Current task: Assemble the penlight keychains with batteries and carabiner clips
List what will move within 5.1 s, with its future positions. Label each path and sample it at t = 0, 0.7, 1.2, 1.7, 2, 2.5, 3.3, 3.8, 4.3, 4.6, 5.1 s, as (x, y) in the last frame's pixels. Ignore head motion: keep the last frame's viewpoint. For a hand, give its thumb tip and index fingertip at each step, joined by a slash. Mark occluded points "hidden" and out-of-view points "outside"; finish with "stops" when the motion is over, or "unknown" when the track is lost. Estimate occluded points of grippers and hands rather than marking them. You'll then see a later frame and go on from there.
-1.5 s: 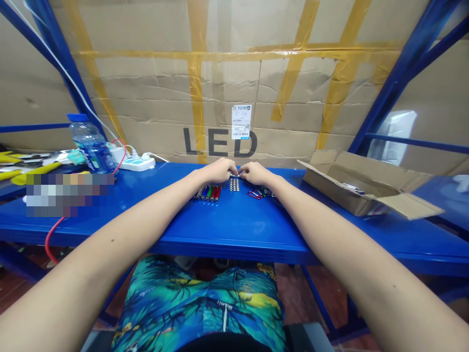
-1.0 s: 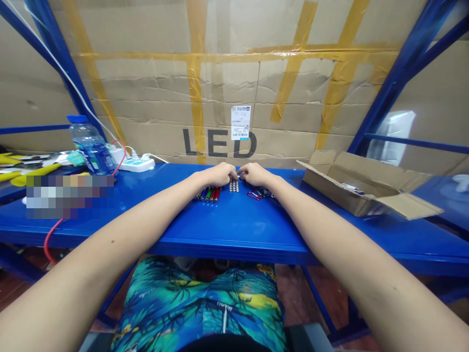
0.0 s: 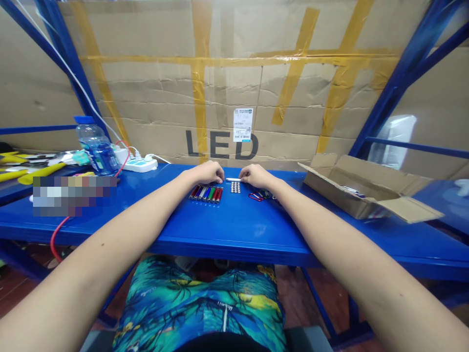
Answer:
left hand: (221, 182)/(223, 182) (222, 182)/(222, 183) (224, 184)/(224, 184) (222, 184)/(225, 184) (222, 185)/(225, 186) (219, 183)/(220, 184) (224, 186)/(219, 184) (226, 185)/(223, 184) (227, 191)/(226, 189) (231, 193)/(229, 191) (220, 180)/(221, 180)
right hand: (243, 180)/(239, 180) (241, 179)/(238, 181) (242, 178)/(237, 179) (242, 175)/(237, 175) (240, 175)/(235, 176) (240, 177)/(231, 181) (240, 186)/(223, 189) (246, 188)/(227, 194) (253, 191)/(235, 199) (254, 192)/(236, 200) (240, 186)/(223, 189)

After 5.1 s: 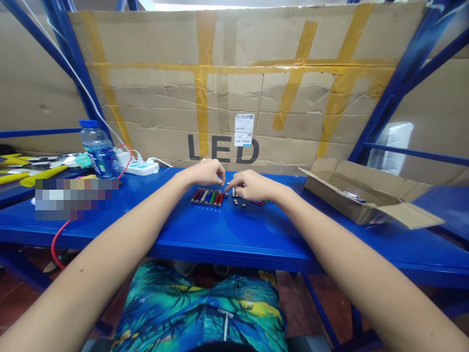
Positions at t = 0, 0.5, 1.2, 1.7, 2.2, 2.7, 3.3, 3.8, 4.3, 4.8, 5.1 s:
red penlight body: (221, 199) (229, 208) (232, 206) (253, 180) (250, 182) (247, 183) (248, 180) (248, 178) (248, 182) stops
silver button battery: (237, 202) (237, 202) (237, 202) (237, 202) (237, 202) (237, 202) (237, 202) (237, 202) (238, 203) (240, 203) (244, 183)
silver button battery: hidden hidden hidden hidden (237, 201) (238, 197) (242, 180) (246, 177) hidden hidden hidden
left hand: (222, 184)/(223, 184) (224, 186)/(226, 186) (229, 198)/(227, 197) (229, 201)/(230, 199) (235, 200)/(236, 203) (231, 201)/(234, 203) (238, 181)/(242, 182) (246, 178)/(250, 179) (235, 201)/(240, 205) (237, 204)/(239, 206) (239, 189)/(242, 192)
right hand: (242, 190)/(225, 193) (241, 198)/(225, 207) (235, 215)/(239, 212) (257, 189)/(257, 187) (254, 188)/(254, 188) (253, 191)/(251, 192) (248, 184)/(248, 187) (247, 183)/(242, 184) (249, 184)/(243, 184) (248, 186)/(242, 186) (248, 186)/(244, 189)

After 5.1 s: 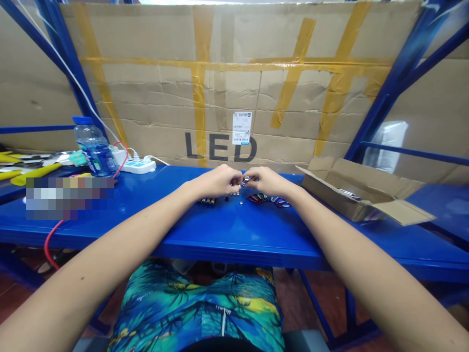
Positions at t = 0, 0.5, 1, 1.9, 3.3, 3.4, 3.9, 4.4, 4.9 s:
red penlight body: (245, 180) (246, 178) (246, 180) (243, 178) hidden hidden (238, 170) stops
penlight end cap with ring: (226, 198) (226, 198) (226, 198) (226, 198) (233, 188) (240, 180) (241, 170) stops
silver button battery: (241, 203) (241, 203) (241, 203) (241, 177) hidden hidden hidden hidden hidden
left hand: (237, 187)/(239, 190) (243, 178)/(247, 180) (238, 201)/(242, 206) (242, 176)/(245, 178) (233, 164)/(234, 166) (233, 165)/(236, 165) (238, 174)/(240, 175) stops
right hand: (246, 184)/(241, 187) (244, 184)/(241, 186) (247, 183)/(241, 184) (239, 184)/(240, 186) (237, 189)/(235, 184) (242, 180)/(241, 173) (246, 171)/(238, 171) (245, 174)/(240, 174) (240, 173)/(243, 175)

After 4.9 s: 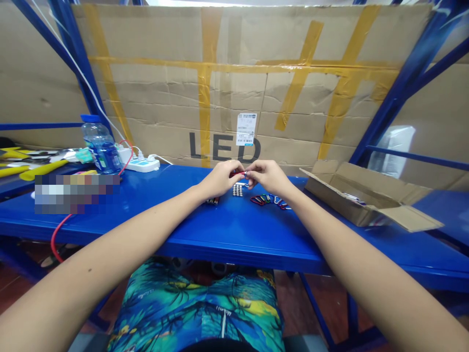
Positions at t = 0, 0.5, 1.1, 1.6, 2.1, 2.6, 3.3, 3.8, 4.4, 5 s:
red penlight body: (242, 175) (242, 172) (242, 172) (238, 171) (242, 171) (243, 173) (244, 171) (245, 174) (245, 173) (233, 163)
penlight end cap with ring: (246, 174) (248, 172) (248, 171) (247, 170) (247, 171) (248, 172) (248, 171) (249, 174) (249, 172) (238, 162)
left hand: (242, 175)/(243, 176) (243, 175)/(243, 175) (246, 174)/(248, 175) (245, 173)/(245, 172) (244, 173)/(245, 175) (243, 171)/(242, 178) (244, 170)/(244, 177) (244, 175)/(244, 177) (244, 174)/(244, 176) (234, 164)/(233, 167)
right hand: (244, 174)/(246, 176) (249, 173)/(242, 175) (247, 171)/(254, 182) (251, 171)/(246, 172) (251, 170)/(249, 175) (250, 172)/(251, 177) (249, 172)/(253, 176) (249, 173)/(253, 177) (250, 173)/(254, 175) (254, 191)/(261, 193)

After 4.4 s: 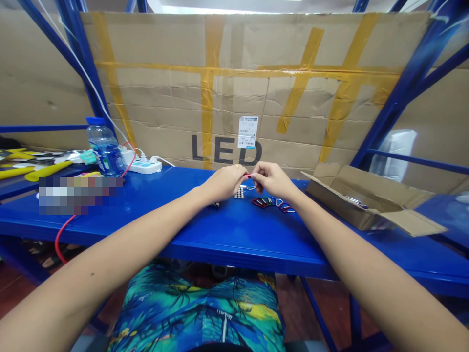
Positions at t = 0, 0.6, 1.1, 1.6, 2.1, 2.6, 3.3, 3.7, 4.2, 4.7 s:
red penlight body: (246, 175) (235, 165) (237, 170) (242, 171) (235, 171) (238, 174) (244, 175) (246, 174) (245, 172) (248, 175)
red carabiner clip: (258, 203) (258, 203) (251, 200) (250, 176) (247, 177) (248, 179) (251, 174) (255, 174) (261, 175) (254, 185)
penlight end cap with ring: (250, 175) (239, 164) (242, 171) (246, 170) (242, 170) (244, 173) hidden hidden (254, 172) hidden
left hand: (245, 177)/(245, 178) (235, 166)/(235, 170) (237, 171)/(239, 172) (246, 168)/(249, 172) (248, 177)/(236, 178) (249, 180)/(238, 181) (245, 171)/(245, 175) (246, 174)/(246, 177) (239, 171)/(239, 169) (243, 173)/(243, 176)
right hand: (251, 176)/(255, 177) (255, 194)/(262, 196) (253, 209)/(255, 209) (248, 180)/(251, 179) (247, 177)/(250, 183) (248, 182)/(254, 181) (254, 174)/(250, 182) (252, 175)/(248, 182) (259, 170)/(256, 174) (249, 177)/(249, 181)

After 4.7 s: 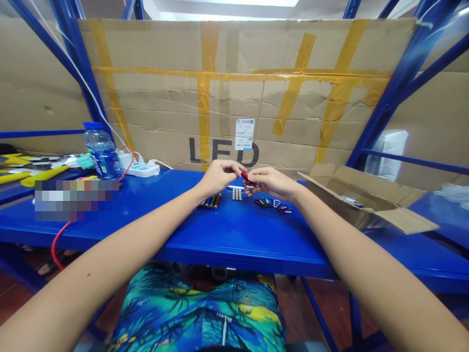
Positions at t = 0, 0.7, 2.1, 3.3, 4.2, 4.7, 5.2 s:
left hand: (240, 175)/(240, 178) (230, 151)/(238, 166) (225, 148)/(240, 165) (224, 148)/(240, 164) (224, 148)/(241, 165) (227, 149)/(241, 167) (240, 173)/(240, 173)

